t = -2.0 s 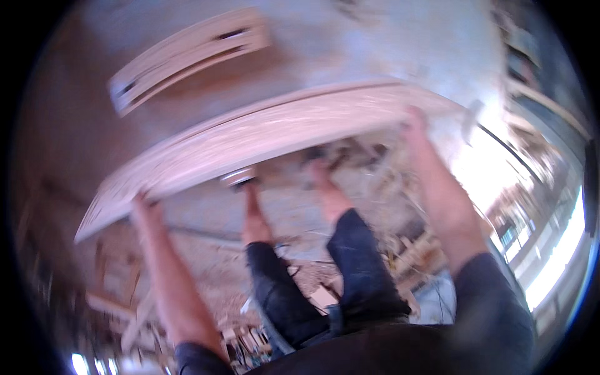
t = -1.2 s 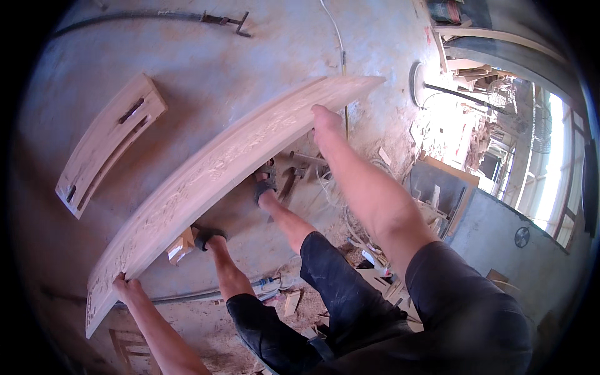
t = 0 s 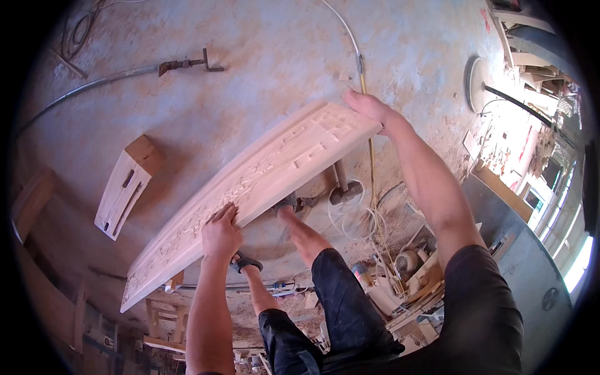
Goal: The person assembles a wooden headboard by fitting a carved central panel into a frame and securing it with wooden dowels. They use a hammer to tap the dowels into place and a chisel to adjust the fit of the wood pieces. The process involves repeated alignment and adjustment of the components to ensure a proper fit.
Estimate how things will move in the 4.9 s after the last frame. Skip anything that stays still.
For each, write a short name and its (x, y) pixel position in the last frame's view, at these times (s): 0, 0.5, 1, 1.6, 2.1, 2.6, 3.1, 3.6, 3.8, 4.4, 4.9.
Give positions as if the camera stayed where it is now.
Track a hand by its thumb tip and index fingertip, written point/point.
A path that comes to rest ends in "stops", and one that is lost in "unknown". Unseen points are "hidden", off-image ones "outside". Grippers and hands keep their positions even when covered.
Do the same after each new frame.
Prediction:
carved wooden headboard panel with rail and post: (248, 183) (201, 221) (183, 239) (167, 337) stops
left hand: (234, 218)/(236, 208) (242, 223)/(242, 212) (255, 213)/(250, 204) (235, 306)/(223, 297) (260, 352)/(258, 346) (303, 350)/(304, 343) (264, 367)/(264, 365) (267, 359)/(267, 359) (253, 367)/(254, 365) (208, 371)/(209, 367) (186, 365)/(193, 369)
right hand: (358, 91)/(352, 99) (384, 92)/(381, 89) (284, 157)/(286, 146) (250, 205)/(248, 189) (225, 342)/(218, 330) (198, 333)/(195, 326) (199, 361)/(197, 358) (206, 346)/(204, 345) (229, 354)/(228, 353) (201, 364)/(199, 361) (197, 350)/(203, 346)

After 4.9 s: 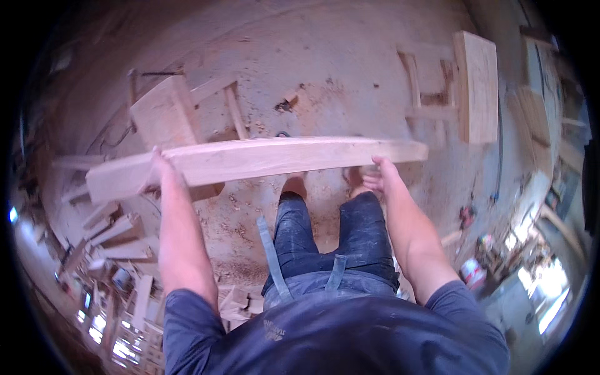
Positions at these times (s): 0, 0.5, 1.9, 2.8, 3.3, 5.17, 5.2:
long grooved wooden beam with mortise: (267, 157) (283, 162) (331, 170) (326, 108) (349, 114) stops
left hand: (162, 146)/(145, 186) (157, 156)/(144, 181) (162, 175)/(166, 173) (234, 140)/(237, 143) (345, 127)/(342, 110) (526, 266)/(526, 270) (525, 267)/(525, 270)
right hand: (373, 155)/(375, 165) (360, 145)/(359, 148) (408, 188)/(410, 188) (367, 185)/(372, 177) (431, 245)/(430, 241) (499, 259)/(496, 256) (500, 260)/(498, 256)

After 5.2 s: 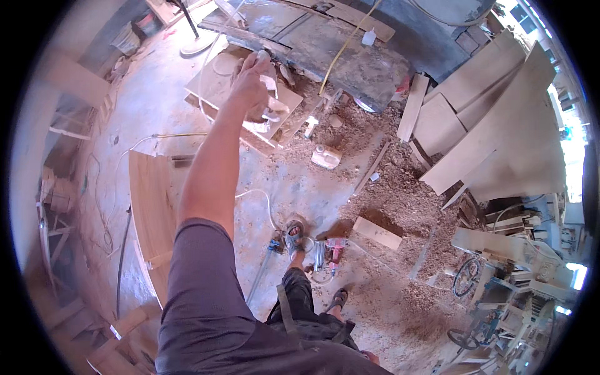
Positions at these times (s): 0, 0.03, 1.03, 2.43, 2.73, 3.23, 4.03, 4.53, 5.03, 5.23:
cut-open plastic glue jug: (265, 89) (268, 88) outside outside outside stops
flat wooden glue stick: hidden hidden (323, 360) outside outside stops
left hand: (261, 83)/(265, 62) (264, 80)/(270, 61) outside outside outside stops
right hand: (363, 357)/(362, 353) (363, 357)/(361, 352) (329, 357)/(320, 355) outside outside outside outside outside outside outside

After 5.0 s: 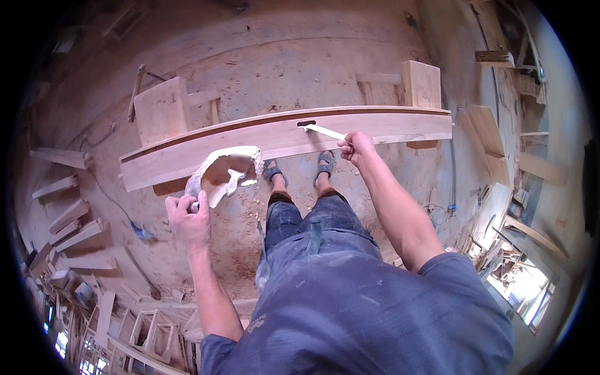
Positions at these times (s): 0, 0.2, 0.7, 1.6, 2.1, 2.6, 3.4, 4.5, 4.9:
cut-open plastic glue jug: (228, 172) (227, 173) (228, 169) (418, 358) (449, 304) (455, 292) (499, 274) hidden hidden
flat wooden glue stick: (326, 132) (316, 122) (326, 131) (432, 269) (452, 304) (456, 294) hidden hidden hidden
left hand: (202, 194)/(197, 204) (203, 193)/(198, 202) (202, 185)/(194, 193) (419, 363)/(416, 367) (458, 303)/(455, 293) (463, 296)/(458, 291) (480, 220)/(479, 212) (460, 245)/(454, 239) (421, 285)/(413, 280)
right hand: (348, 138)/(344, 137) (332, 121)/(329, 120) (354, 151)/(348, 150) (422, 366)/(433, 359) (448, 305)/(452, 295) (455, 286)/(449, 285) (499, 280)/(497, 279) (475, 249)/(474, 245) (452, 267)/(454, 265)

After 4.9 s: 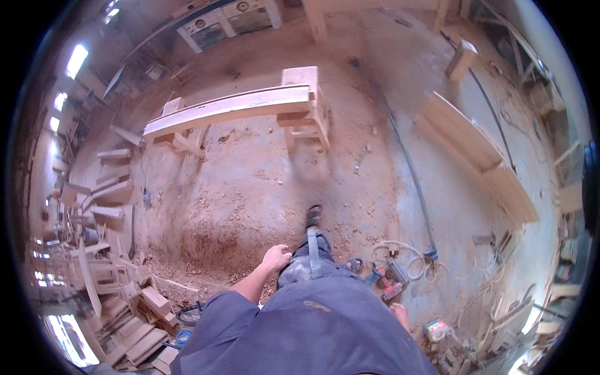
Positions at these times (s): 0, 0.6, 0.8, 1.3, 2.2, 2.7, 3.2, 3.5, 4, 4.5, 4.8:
long grooved wooden beam with mortise: (223, 108) (223, 108) (223, 108) (223, 108) (230, 126) (224, 121) (234, 122) (264, 130) (337, 141) (418, 154) (436, 158)
left hand: (290, 255)/(285, 247) (192, 228)/(190, 228) (192, 194)/(190, 195) (184, 151)/(180, 152) (196, 124)/(192, 131) (187, 117)/(187, 123) (193, 109)/(194, 116) (211, 109)/(212, 116) (285, 99)/(284, 106) (377, 104)/(372, 110) (423, 110)/(413, 115)
right hand: (393, 306)/(395, 304) (298, 188)/(301, 186) (267, 175)/(272, 173) (251, 133)/(250, 140) (228, 132)/(229, 128) (223, 130)/(223, 125) (232, 137)/(231, 131) (268, 152)/(267, 146) (330, 160)/(329, 152) (402, 183)/(400, 174) (413, 189)/(412, 181)

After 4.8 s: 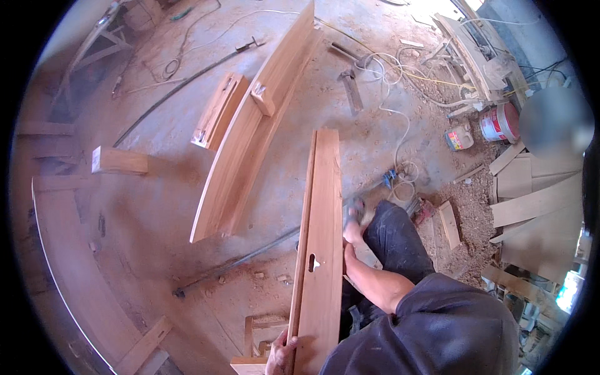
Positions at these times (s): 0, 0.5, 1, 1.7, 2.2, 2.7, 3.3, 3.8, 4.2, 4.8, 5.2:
carved wooden headboard panel with rail and post: (255, 127) (255, 127) (255, 127) (255, 127) (255, 127) (255, 127) (255, 127) (263, 116) (255, 98) (258, 102) (254, 98)
long grooved wooden beam with mortise: (321, 253) (307, 164) (301, 136) (288, 125) (288, 125) (288, 125) (288, 125) (284, 122) (292, 118) stops
left hand: (294, 336)/(296, 329) (282, 243)/(274, 240) (288, 157)/(284, 159) (295, 208)/(288, 224) (314, 183)/(310, 193) (366, 235)/(363, 249) (312, 188)/(300, 200) (265, 103)/(238, 100) (233, 92)/(215, 90) (228, 90)/(211, 88) (223, 93)/(197, 93)
right hand: (342, 239)/(331, 243) (327, 178)/(317, 180) (325, 121)/(318, 123) (324, 124)/(325, 126) (291, 94)/(293, 87) (326, 103)/(324, 104) (318, 106)/(315, 102) (292, 116)/(292, 119) (283, 99)/(284, 109) (280, 87)/(281, 90) (282, 88)/(283, 89)

